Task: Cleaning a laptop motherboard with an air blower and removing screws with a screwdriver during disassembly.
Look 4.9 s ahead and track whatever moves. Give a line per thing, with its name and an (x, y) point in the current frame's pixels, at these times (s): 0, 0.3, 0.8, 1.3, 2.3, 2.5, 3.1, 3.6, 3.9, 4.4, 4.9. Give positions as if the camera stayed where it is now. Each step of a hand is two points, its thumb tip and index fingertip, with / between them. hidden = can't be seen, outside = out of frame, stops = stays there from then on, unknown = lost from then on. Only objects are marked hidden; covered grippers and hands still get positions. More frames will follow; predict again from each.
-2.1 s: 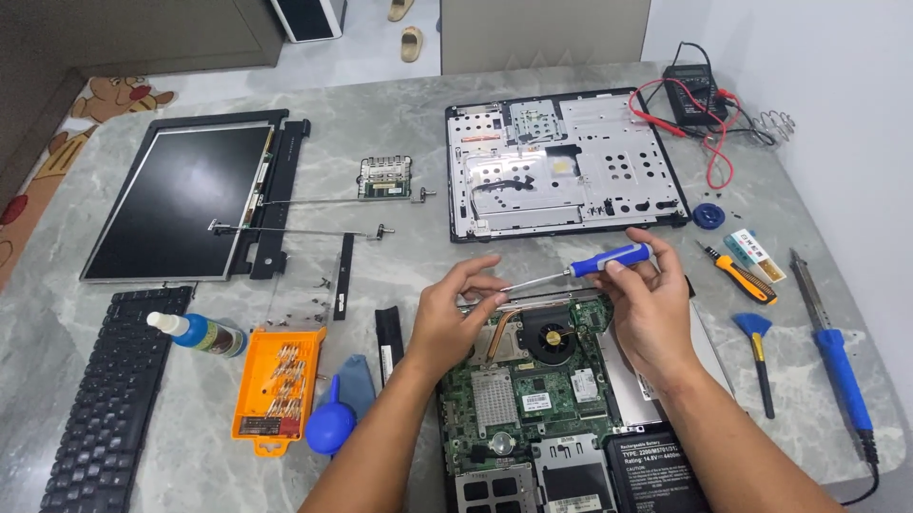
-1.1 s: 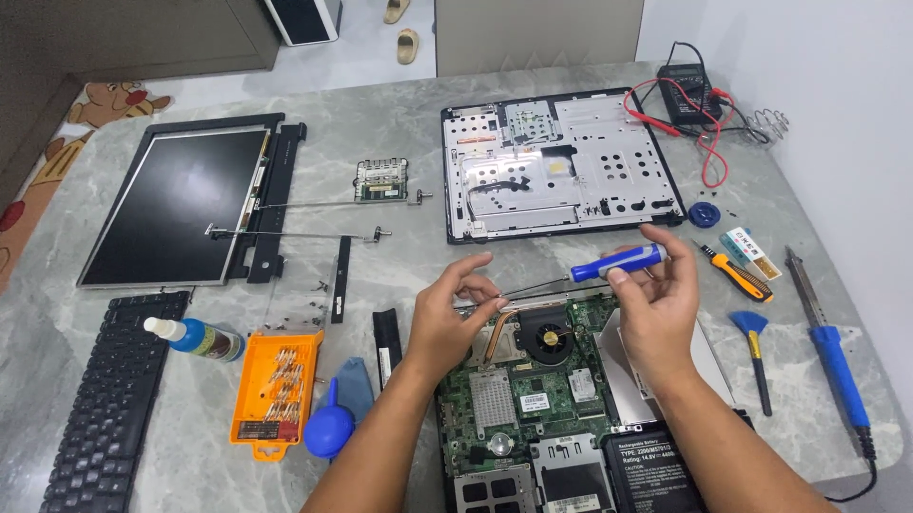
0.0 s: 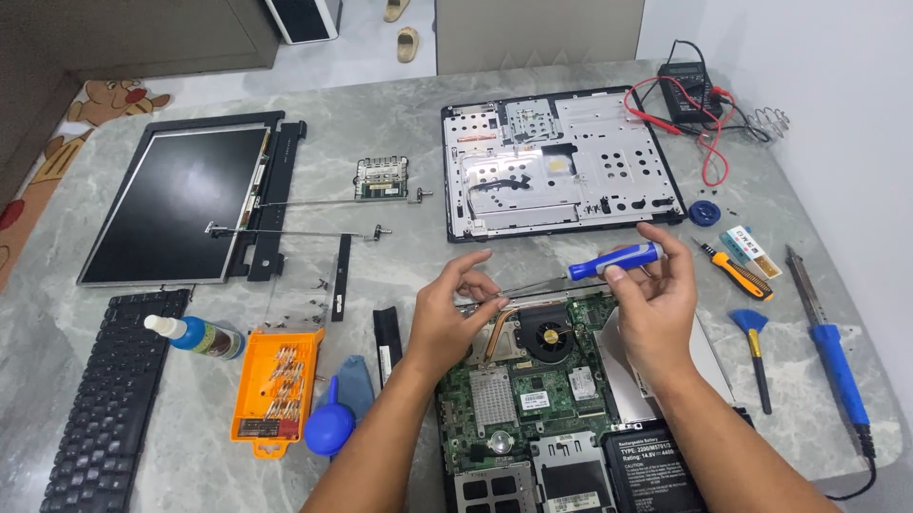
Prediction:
blue-handled screwdriver: (583, 269) (587, 268) (581, 303) (559, 312) (544, 306) stops
right hand: (612, 272)/(647, 231) (617, 270)/(653, 229) (597, 306)/(658, 243) (568, 316)/(611, 259) (562, 303)/(559, 271) (569, 299)/(557, 271) (557, 308)/(556, 285) (555, 303)/(565, 285) (538, 309)/(554, 292) (546, 306)/(549, 286) (538, 310)/(553, 293)

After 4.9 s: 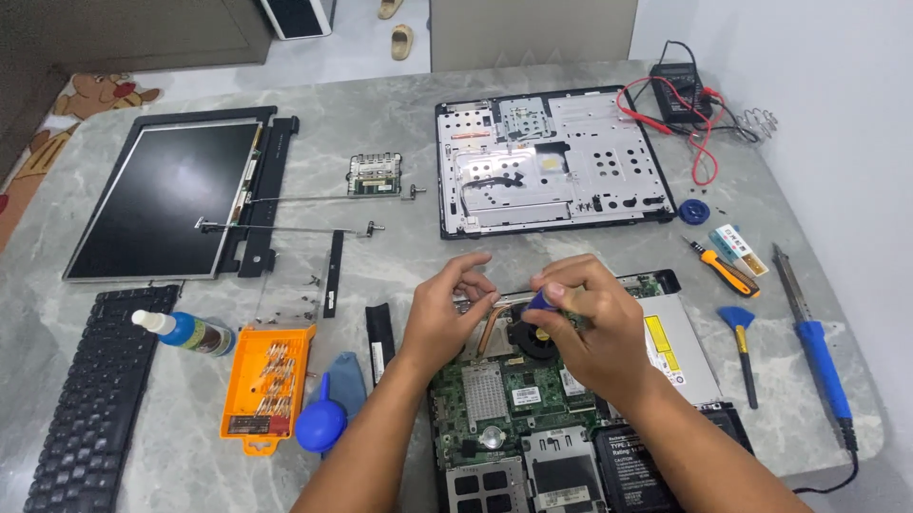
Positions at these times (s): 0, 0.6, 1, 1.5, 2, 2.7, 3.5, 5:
blue-handled screwdriver: (536, 305) (547, 301) (538, 303) (532, 303) (580, 263) (574, 264) (573, 264) (543, 311)
left hand: (495, 297)/(488, 259) (497, 299)/(491, 261) (498, 299)/(494, 261) (498, 298)/(495, 263) (501, 300)/(497, 269) (496, 294)/(493, 266) (498, 293)/(496, 267) (510, 330)/(509, 284)
right hand: (530, 305)/(546, 288) (531, 302)/(559, 279) (538, 306)/(548, 281) (523, 309)/(544, 278) (604, 262)/(661, 221) (599, 261)/(647, 226) (594, 259)/(643, 226) (543, 317)/(573, 273)

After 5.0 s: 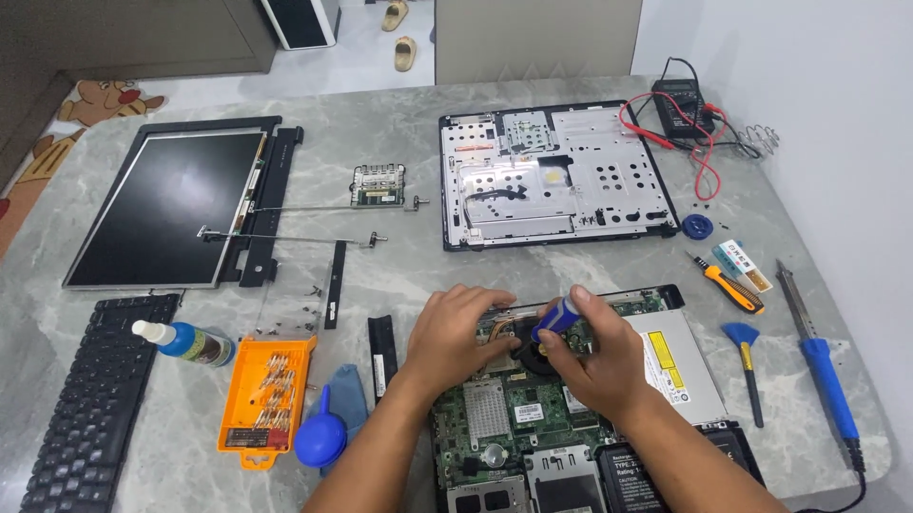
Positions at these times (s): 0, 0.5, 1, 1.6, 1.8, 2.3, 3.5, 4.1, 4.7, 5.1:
blue-handled screwdriver: (546, 326) (544, 320) (542, 328) (538, 339) (537, 335) (534, 334) (530, 341) (536, 339) (538, 339) (530, 340)
right hand: (547, 332)/(577, 289) (552, 325)/(565, 284) (545, 333)/(562, 296) (550, 342)/(561, 318) (556, 336)/(564, 315) (560, 336)/(553, 317) (540, 349)/(527, 328) (550, 343)/(549, 323) (553, 340)/(561, 322) (540, 343)/(539, 329)

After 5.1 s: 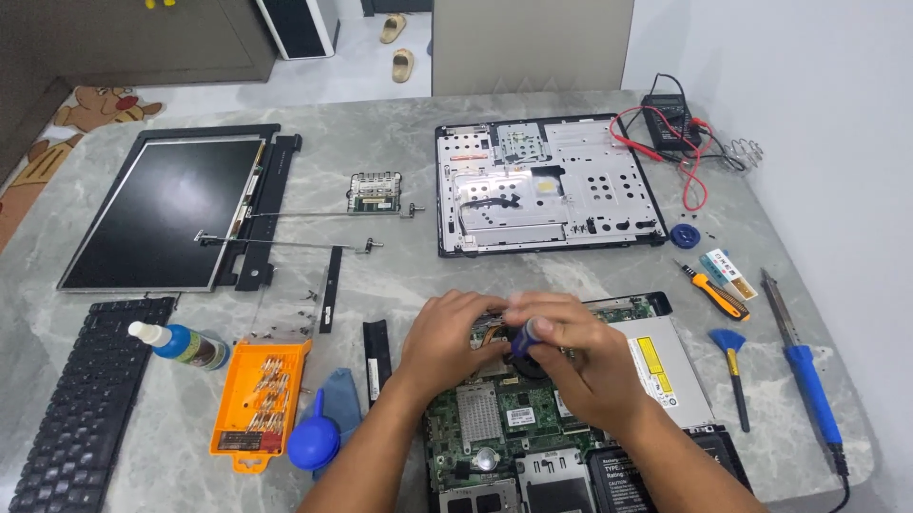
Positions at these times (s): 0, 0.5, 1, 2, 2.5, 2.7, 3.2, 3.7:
blue-handled screwdriver: (522, 341) (525, 340) (524, 342) (526, 350) (556, 323) (625, 271) (546, 307) (550, 328)
left hand: (511, 349)/(506, 308) (511, 349)/(506, 308) (513, 349)/(507, 307) (511, 359)/(508, 309) (513, 357)/(514, 307) (503, 331)/(499, 288) outside outside
right hand: (532, 344)/(531, 330) (530, 346)/(539, 323) (528, 345)/(538, 326) (535, 346)/(543, 318) (566, 322)/(610, 295) (639, 265)/(684, 268) (556, 304)/(555, 285) (577, 320)/(572, 291)

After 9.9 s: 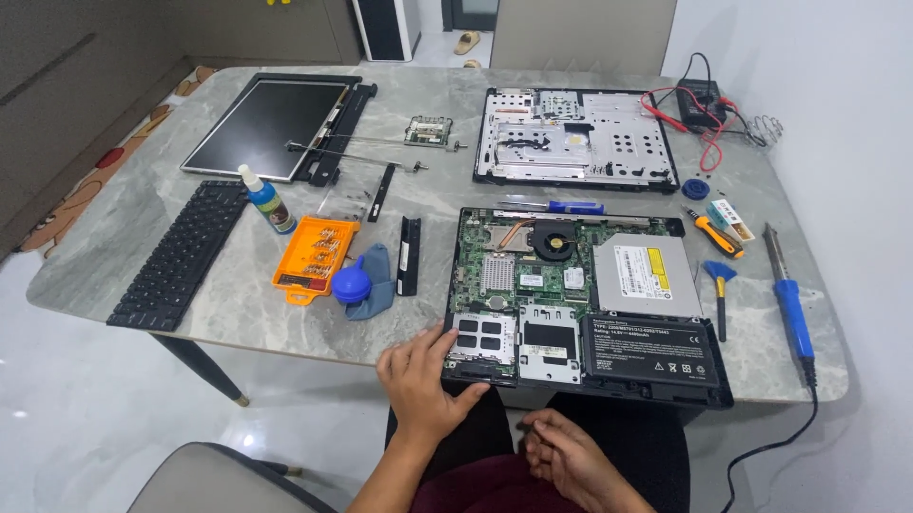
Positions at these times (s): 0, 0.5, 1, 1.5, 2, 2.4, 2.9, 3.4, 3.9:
blue rubber air blower: (351, 284) (351, 284) (351, 284) (351, 284) (349, 279) (363, 262) (373, 257) (357, 250) (347, 251)
left hand: (488, 384)/(455, 332) (488, 384)/(455, 331) (487, 382)/(451, 329) (441, 355)/(419, 314) (358, 294)/(353, 267) (369, 272)/(366, 253) (391, 264)/(383, 245) (364, 258)/(365, 226) (355, 257)/(318, 220)
right hand: (536, 423)/(524, 423) (534, 425)/(525, 425) (532, 432)/(549, 461) (528, 434)/(522, 423) stops

